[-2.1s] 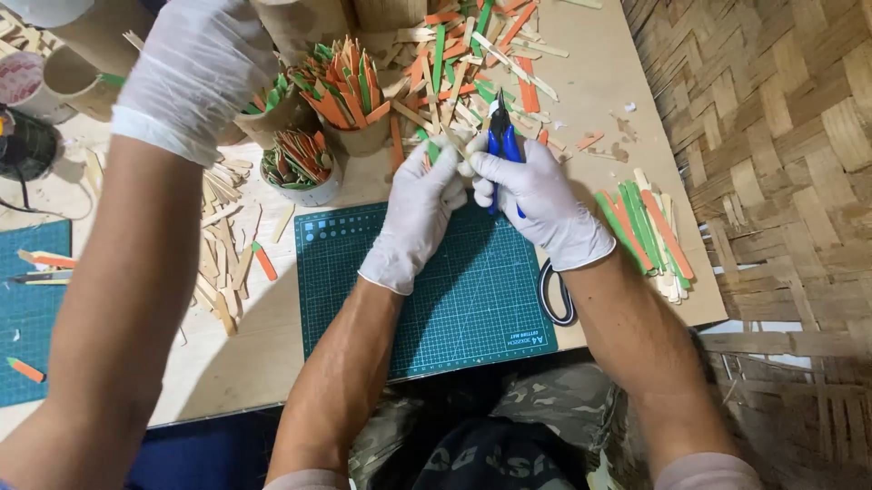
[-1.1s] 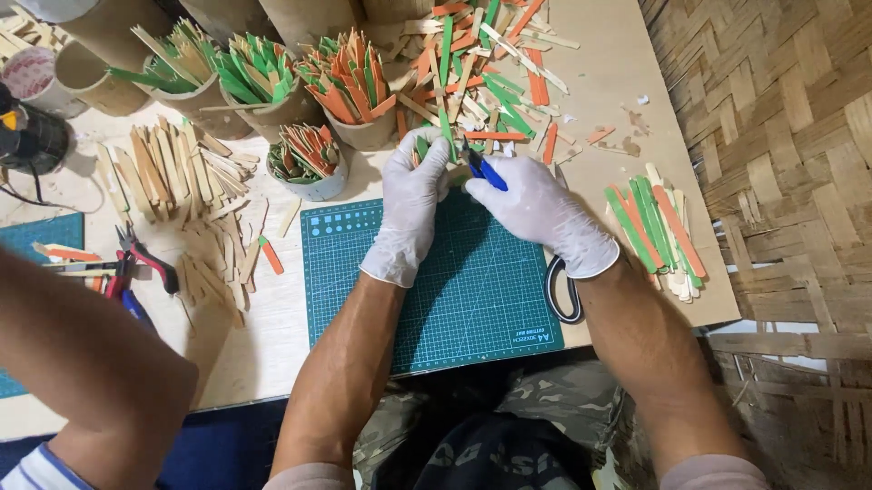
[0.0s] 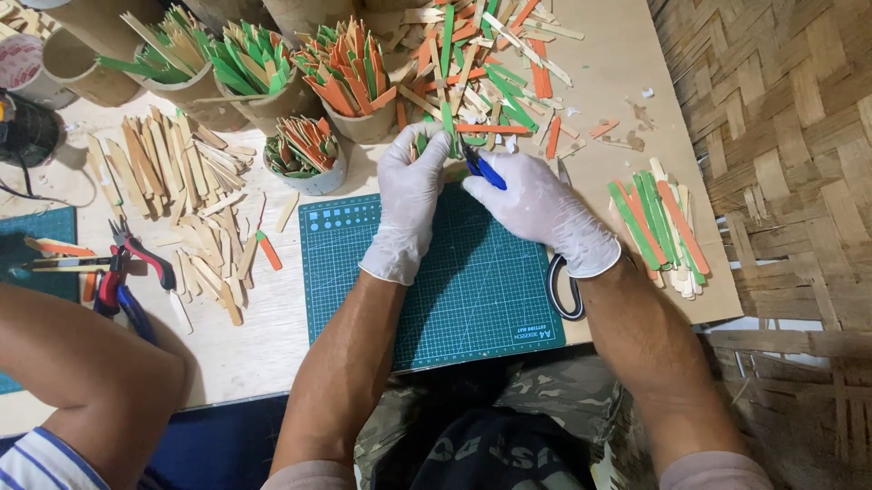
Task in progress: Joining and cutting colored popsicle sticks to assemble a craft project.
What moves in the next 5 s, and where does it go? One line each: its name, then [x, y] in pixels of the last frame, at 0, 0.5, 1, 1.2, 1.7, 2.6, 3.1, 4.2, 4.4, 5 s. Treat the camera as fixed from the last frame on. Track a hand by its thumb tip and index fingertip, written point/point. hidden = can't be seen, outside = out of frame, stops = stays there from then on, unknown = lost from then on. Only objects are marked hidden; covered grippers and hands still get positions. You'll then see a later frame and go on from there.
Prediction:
blue-handled flush cutters: [480, 165] [482, 164] [481, 166] [480, 166] [484, 165] [480, 170] [514, 132] [523, 127] [523, 123] [558, 109]
bundle of short popsicle stick pieces: [420, 146] [425, 145] [424, 148] [425, 149] [432, 155] [411, 153] [416, 152] [436, 160] [448, 160] [440, 171]
plain wooden popsicle stick: hidden hidden hidden hidden hidden [453, 124] [454, 116] [475, 135] hidden hidden
left hand: [448, 130]/[446, 134] [453, 137]/[449, 133] [453, 136]/[455, 134] [455, 135]/[457, 132] [468, 152]/[461, 131] [459, 152]/[448, 151] [450, 145]/[442, 134] [467, 156]/[470, 154] [479, 151]/[489, 161] [417, 119]/[472, 159]
right hand: [464, 182]/[489, 203] [465, 178]/[487, 198] [463, 178]/[484, 199] [468, 177]/[471, 193] [470, 172]/[475, 161] [455, 176]/[473, 209] [475, 150]/[479, 140] [487, 148]/[487, 142] [487, 129]/[492, 132] [521, 106]/[519, 110]

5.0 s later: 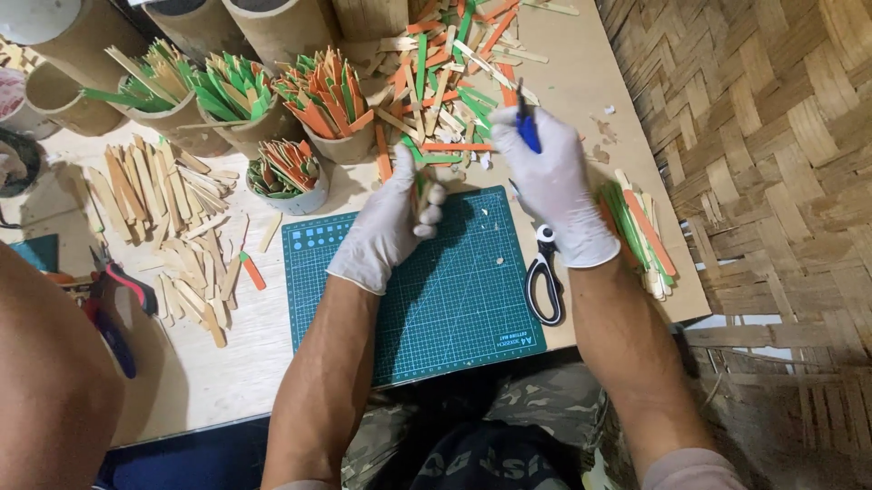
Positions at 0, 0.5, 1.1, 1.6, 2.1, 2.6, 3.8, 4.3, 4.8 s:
blue-handled flush cutters: [526, 127] [446, 254] stops
bundle of short popsicle stick pieces: [418, 188] [367, 150] [398, 161] [408, 160] [413, 164] [399, 157] [419, 170] [414, 171] [425, 173]
left hand: [394, 139]/[449, 175] [376, 131]/[385, 133] [426, 156]/[423, 150] [437, 155]/[434, 143] [444, 166]/[444, 164] [430, 155]/[421, 144] [422, 141]/[429, 141] [410, 138]/[423, 131] [403, 134]/[431, 129]
right hand: [491, 125]/[490, 128] [429, 226]/[440, 211] [468, 125]/[469, 126] [454, 173]/[460, 160] [448, 192]/[448, 186] [493, 139]/[486, 147] [481, 99]/[477, 94] [488, 102]/[490, 92] [445, 154]/[439, 142]

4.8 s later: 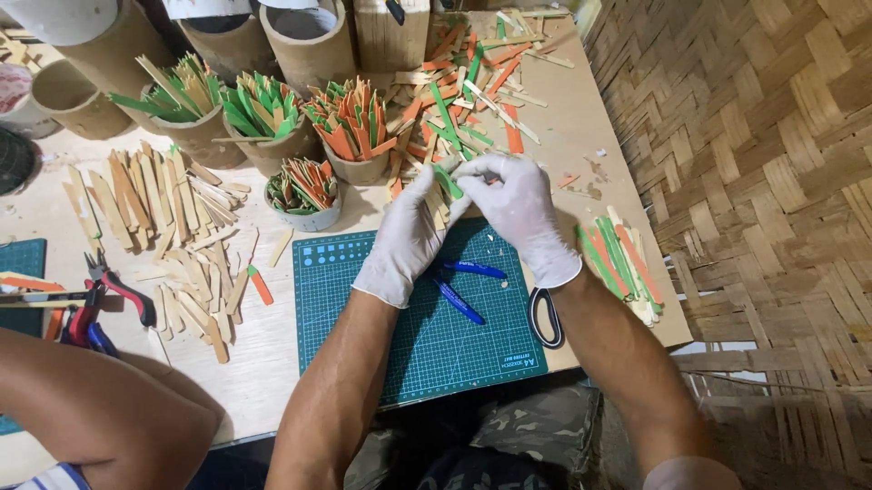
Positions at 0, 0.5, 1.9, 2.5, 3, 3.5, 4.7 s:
bundle of short popsicle stick pieces: [440, 199] [443, 201] [445, 198] [429, 192] [421, 198] [417, 178] [421, 182]
left hand: [423, 161]/[447, 159] [429, 168]/[443, 161] [460, 189]/[459, 195] [435, 162]/[436, 168] [429, 181]/[435, 161] [439, 161]/[444, 168] [444, 165]/[446, 178]
right hand: [465, 183]/[459, 171] [465, 191]/[465, 192] [464, 192]/[454, 198] [549, 130]/[558, 131] [500, 136]/[492, 137] [479, 167]/[482, 155] [451, 206]/[449, 204]

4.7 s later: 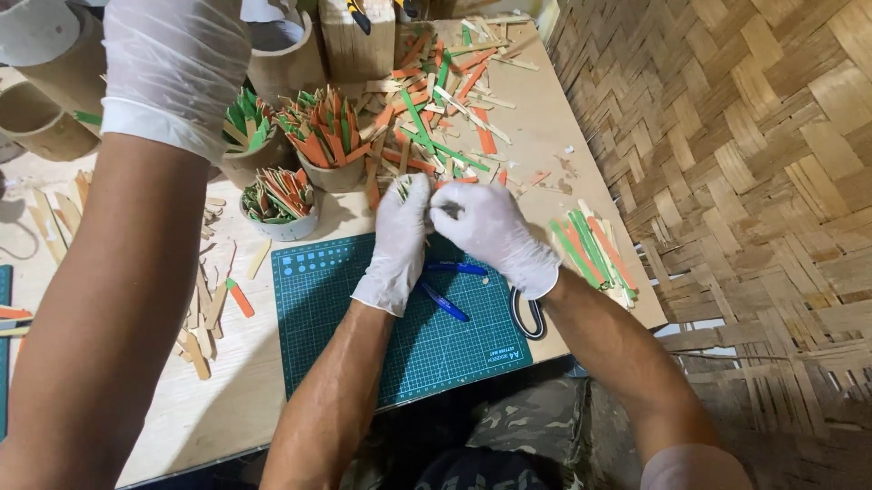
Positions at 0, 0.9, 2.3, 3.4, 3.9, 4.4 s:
bundle of short popsicle stick pieces: [403, 189] [386, 188] [402, 190] [421, 202] [394, 191] [370, 187]
short green popsicle stick: hidden hidden [427, 163] [458, 210] hidden hidden
left hand: [424, 172]/[428, 185] [405, 174]/[404, 191] [431, 186]/[423, 183] [440, 189]/[448, 206] [406, 172]/[407, 195] [386, 162]/[391, 188]
right hand: [433, 212]/[431, 210] [485, 144]/[480, 139] [472, 194]/[469, 172] [467, 189]/[470, 172] [477, 163]/[474, 159] [490, 143]/[489, 137]

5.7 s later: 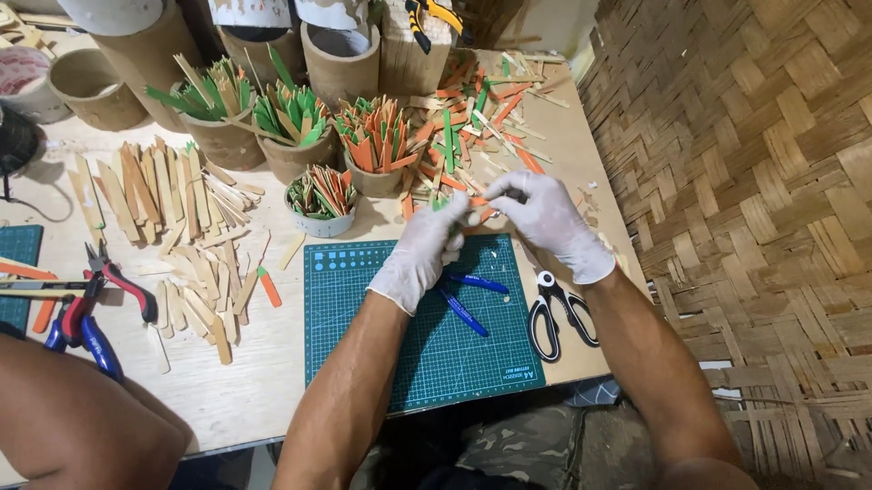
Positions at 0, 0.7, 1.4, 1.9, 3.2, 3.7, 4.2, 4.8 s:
blue-handled flush cutters: [461, 293] [460, 294] [529, 244] [535, 192] [489, 206] [485, 206] stops
bundle of short popsicle stick pieces: [440, 201] [440, 201] [441, 196] [468, 211] [437, 203] [436, 204] [440, 207] [445, 210]
orange-faced popsicle stick: hidden [468, 184] [474, 178] [505, 209] [475, 176] stops
left hand: [463, 190]/[469, 211] [468, 206]/[461, 183] [474, 198]/[466, 175] [499, 218]/[496, 216] [472, 197]/[467, 201] [478, 195]/[470, 198] stops
right hand: [493, 206]/[487, 196] [452, 316]/[474, 254] [513, 248]/[506, 237] [516, 184]/[515, 187] [487, 208]/[514, 163] [481, 212]/[511, 164] [480, 211]/[512, 164] [479, 214]/[506, 168]

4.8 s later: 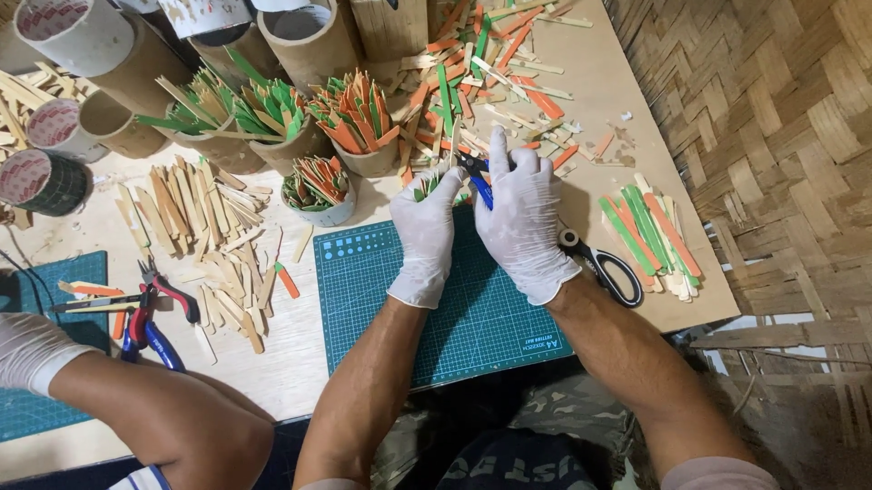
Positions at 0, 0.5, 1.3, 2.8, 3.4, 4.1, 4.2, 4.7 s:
left hand: [463, 170]/[457, 172] [455, 171]/[448, 175] stops
right hand: [475, 183]/[496, 127] [468, 189]/[463, 163] [472, 181]/[494, 119] [466, 193]/[487, 132] [465, 196]/[454, 176] [471, 190]/[480, 138] [470, 185]/[483, 131] [461, 190]/[487, 128]

